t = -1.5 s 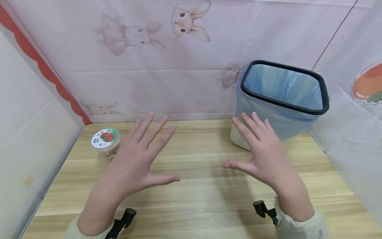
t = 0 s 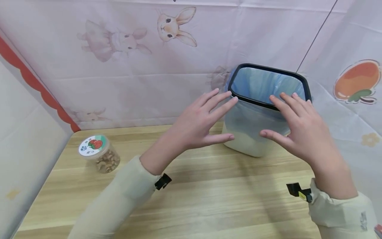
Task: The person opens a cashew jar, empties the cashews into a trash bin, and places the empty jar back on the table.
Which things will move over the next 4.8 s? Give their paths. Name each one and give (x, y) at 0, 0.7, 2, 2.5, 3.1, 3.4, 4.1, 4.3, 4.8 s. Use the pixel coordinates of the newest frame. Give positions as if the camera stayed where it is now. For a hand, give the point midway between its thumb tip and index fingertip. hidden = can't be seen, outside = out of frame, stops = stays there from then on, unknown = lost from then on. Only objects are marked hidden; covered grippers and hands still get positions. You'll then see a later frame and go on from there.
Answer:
trash bin with blue liner: (264, 108) (264, 108) (263, 106) (259, 107) (249, 108) (246, 108) (239, 108) (236, 108) (229, 108)
left hand: (232, 119) (245, 107) (249, 100) (243, 99) (233, 101) (230, 101) (223, 102) (220, 103) (214, 104)
right hand: (263, 118) (272, 109) (272, 109) (269, 110) (258, 110) (255, 110) (249, 109) (246, 109) (240, 109)

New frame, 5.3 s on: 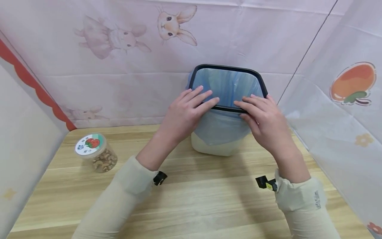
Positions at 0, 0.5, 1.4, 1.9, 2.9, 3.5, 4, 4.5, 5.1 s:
trash bin with blue liner: (224, 109) (217, 108) (209, 108) (205, 108) (195, 108) (188, 107) stops
left hand: (209, 105) (202, 105) (193, 106) (190, 106) (179, 107) (172, 107) (171, 107) (154, 108) (109, 123)
right hand: (235, 110) (228, 110) (219, 110) (216, 109) (206, 108) (199, 108) (197, 107) (190, 112) (146, 140)

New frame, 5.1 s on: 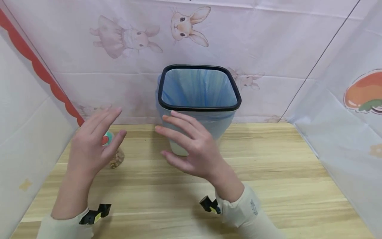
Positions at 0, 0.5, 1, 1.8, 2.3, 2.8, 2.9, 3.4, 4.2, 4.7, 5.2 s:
clear cashew jar: (116, 157) (116, 157) (116, 157) (116, 157) (116, 157) (106, 150) (105, 151) (108, 152) (130, 151) (147, 156) (169, 163)
jar lid with printed label: (106, 139) (106, 139) (106, 139) (106, 139) (106, 139) (99, 139) (99, 140) (102, 141) (118, 143) (133, 150) (154, 156)
left hand: (121, 121) (109, 128) (109, 131) (106, 134) (109, 137) (111, 138) (111, 138) (114, 138) (129, 142) (144, 149) (164, 156)
right hand: (157, 140) (133, 145) (124, 139) (112, 139) (107, 143) (101, 145) (102, 145) (105, 145) (120, 147) (137, 152) (155, 158)

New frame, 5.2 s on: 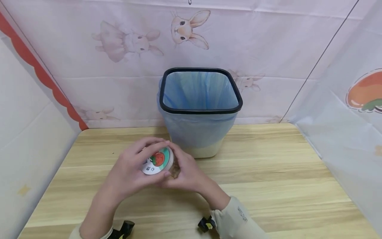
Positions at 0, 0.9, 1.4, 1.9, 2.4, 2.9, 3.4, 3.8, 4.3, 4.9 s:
clear cashew jar: (173, 168) (194, 173) (193, 174) (192, 172) (189, 173) (189, 171) (190, 174) (189, 175) (190, 171) (189, 174)
jar lid with printed label: (157, 161) (178, 167) (176, 169) (177, 167) (174, 165) (176, 162) (172, 168) (173, 168) (173, 165) (172, 169)
left hand: (167, 159) (192, 170) (190, 170) (190, 167) (186, 167) (187, 158) (187, 168) (186, 166) (187, 163) (187, 168)
right hand: (157, 162) (177, 173) (175, 171) (175, 168) (172, 169) (173, 163) (172, 172) (170, 172) (171, 170) (170, 174)

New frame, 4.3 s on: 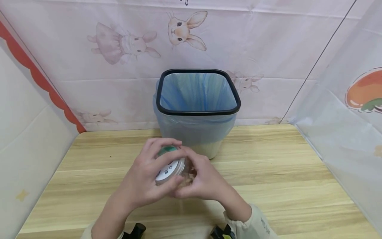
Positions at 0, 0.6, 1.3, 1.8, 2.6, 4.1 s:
left hand: (183, 165) (183, 170) (183, 172) (182, 171) (181, 169) (181, 174)
right hand: (168, 172) (167, 176) (169, 176) (168, 175) (167, 174) (169, 180)

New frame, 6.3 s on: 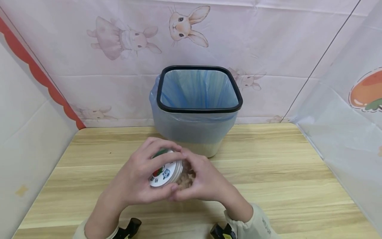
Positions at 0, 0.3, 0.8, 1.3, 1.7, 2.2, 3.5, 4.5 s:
left hand: (180, 169) (181, 177) (180, 172) (181, 174) (182, 180) (181, 172) (180, 168) (180, 165)

